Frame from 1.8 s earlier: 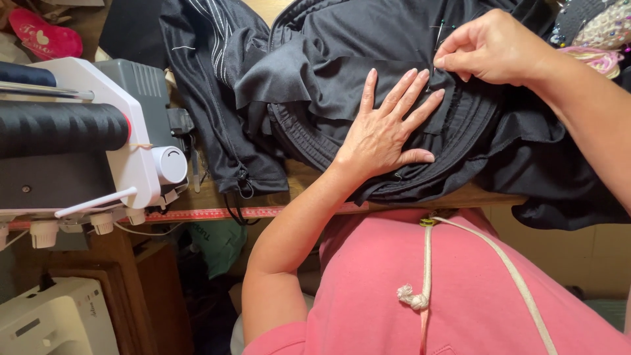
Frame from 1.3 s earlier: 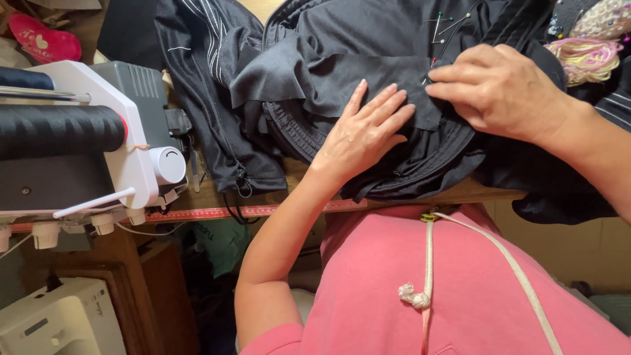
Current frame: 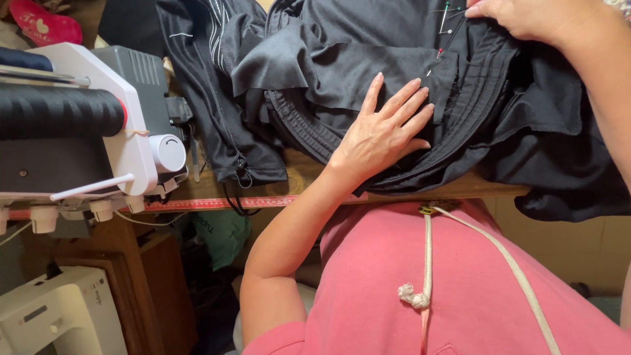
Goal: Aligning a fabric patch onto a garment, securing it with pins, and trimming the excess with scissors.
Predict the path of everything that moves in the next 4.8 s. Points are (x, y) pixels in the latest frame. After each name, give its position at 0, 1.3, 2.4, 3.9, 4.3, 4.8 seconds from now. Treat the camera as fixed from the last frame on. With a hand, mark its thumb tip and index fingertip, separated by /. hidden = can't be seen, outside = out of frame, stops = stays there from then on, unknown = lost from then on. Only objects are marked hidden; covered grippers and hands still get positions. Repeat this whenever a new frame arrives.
black track pants with white stripes: (394, 28) (394, 28) (394, 28) (434, 21) (432, 32) (418, 35)
dark fabric patch: (340, 75) (328, 80) (332, 82) (349, 72) stops
yellow-headed pin: (461, 13) (426, 78) (427, 82) hidden hidden hidden
left hand: (430, 143)/(431, 107) (421, 148)/(424, 113) (420, 151)/(425, 115) (460, 116)/(469, 57) (468, 117)/(472, 57) (463, 119)/(468, 60)
right hand: (487, 16)/(467, 12) (448, 74)/(453, 82) (448, 76)/(433, 88) (623, 110)/outside outside outside

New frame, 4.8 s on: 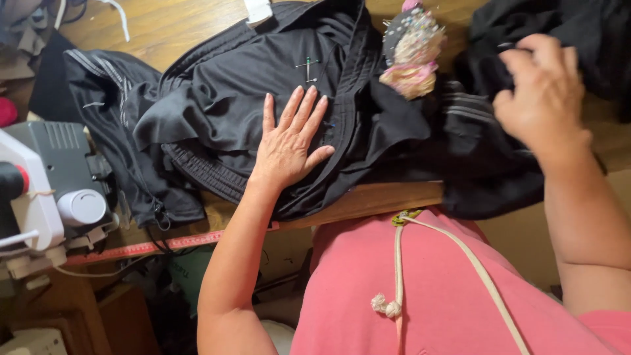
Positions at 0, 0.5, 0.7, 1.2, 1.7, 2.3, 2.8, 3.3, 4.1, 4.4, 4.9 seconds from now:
black track pants with white stripes: (291, 84) (288, 76) (288, 76) (288, 76) (300, 88) (298, 94) (295, 90) (266, 93) (228, 107) (221, 105) (228, 98)
dark fabric patch: (225, 123) (225, 123) (225, 123) (225, 123) (225, 123) (225, 123) (225, 123) (225, 123) (225, 123) (208, 124) (246, 105)
doll-shaped pincushion: (412, 47) (415, 28) (409, 27) stops
left hand: (334, 149)/(324, 101) (330, 147)/(303, 103) (289, 162)/(258, 130) (398, 119)/(381, 79) (383, 110)/(362, 61) (329, 104)/(337, 81) (336, 118)/(343, 109) (279, 159)/(227, 125) (168, 173)/(130, 165) (180, 144)/(135, 125) (224, 147)/(201, 121)
right hand: (511, 91)/(502, 57) (406, 47)/outside (424, 76)/(427, 78) (406, 136)/(404, 130) (495, 123)/(520, 96) (477, 165)/(478, 141) (475, 95)/(471, 85) (273, 170)/(250, 124) (252, 200)/(227, 150) (249, 200)/(226, 147) (265, 196)/(243, 145)

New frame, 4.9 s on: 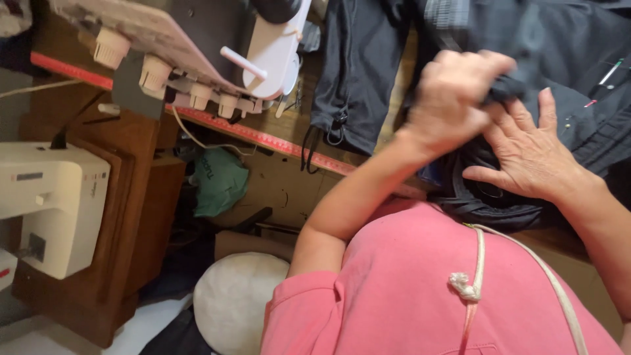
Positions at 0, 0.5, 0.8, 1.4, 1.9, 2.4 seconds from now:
black track pants with white stripes: (552, 59) (584, 61) (584, 61) (578, 63) (575, 63) (571, 60)
dark fabric patch: (527, 74) (543, 104) (503, 86) (510, 89) (505, 89) (500, 85)
left hand: (490, 107)/(508, 66) (548, 101)/(577, 97) (456, 111)/(473, 66) (457, 85)/(452, 99) (464, 71)/(459, 76) (454, 75)/(448, 80)
right hand: (466, 175)/(474, 111) (466, 176)/(475, 114) (472, 175)/(470, 118) (509, 148)/(507, 143) (533, 126)/(535, 126) (521, 130)/(527, 131)

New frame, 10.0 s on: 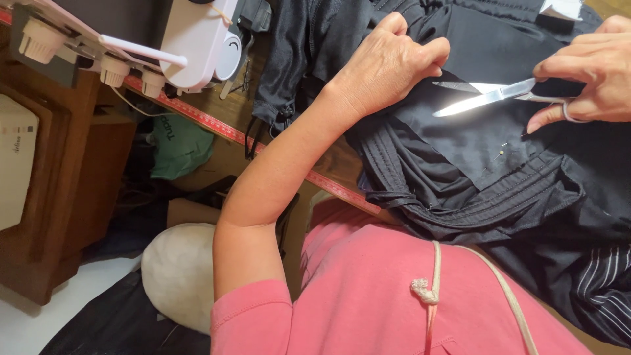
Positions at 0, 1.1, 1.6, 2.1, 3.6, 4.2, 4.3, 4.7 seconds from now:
silver scissors: (513, 91) (495, 83) (502, 80) (478, 85) (469, 85) (459, 94) (459, 93) (466, 91)
left hand: (440, 62)/(425, 64) (438, 67)/(425, 63) (436, 71)/(426, 64) (437, 73)/(433, 68) (443, 69)/(435, 61) (449, 62)/(444, 58) stops
right hand: (526, 133)/(542, 78) (514, 119)/(517, 68) (523, 100)/(530, 70) (504, 113)/(501, 68) (495, 103)/(498, 70) (490, 129)/(478, 79) (491, 128)/(481, 79) (496, 116)/(499, 77)

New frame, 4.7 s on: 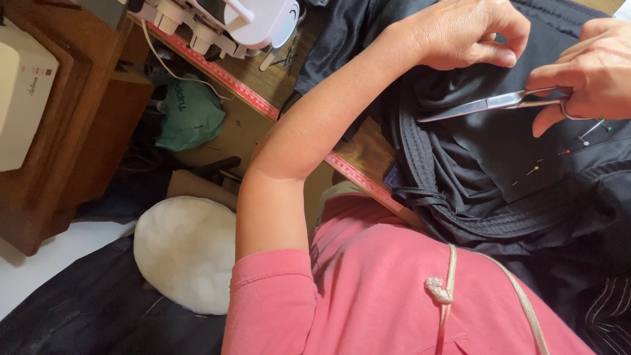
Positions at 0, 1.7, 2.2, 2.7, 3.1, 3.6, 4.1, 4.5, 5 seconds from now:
black track pants with white stripes: (527, 74) (527, 74) (524, 105) (520, 105) (511, 103) (528, 110) (532, 103) (537, 104) (537, 104)
dark fabric patch: (498, 143) (503, 150) (503, 150) (503, 150) (494, 149) (505, 154) stops
silver scissors: (508, 101) hidden (515, 197) (539, 193) (529, 189) (563, 189) (567, 184) (606, 249) (627, 252)
left hand: (514, 64)/(508, 60) (477, 62)/(508, 6) (405, 202)/(440, 155) (400, 213)/(449, 169) (420, 147)/(441, 90) (437, 161)/(463, 124) (436, 126)/(436, 137) (441, 130)/(437, 130) (436, 127)/(443, 125)

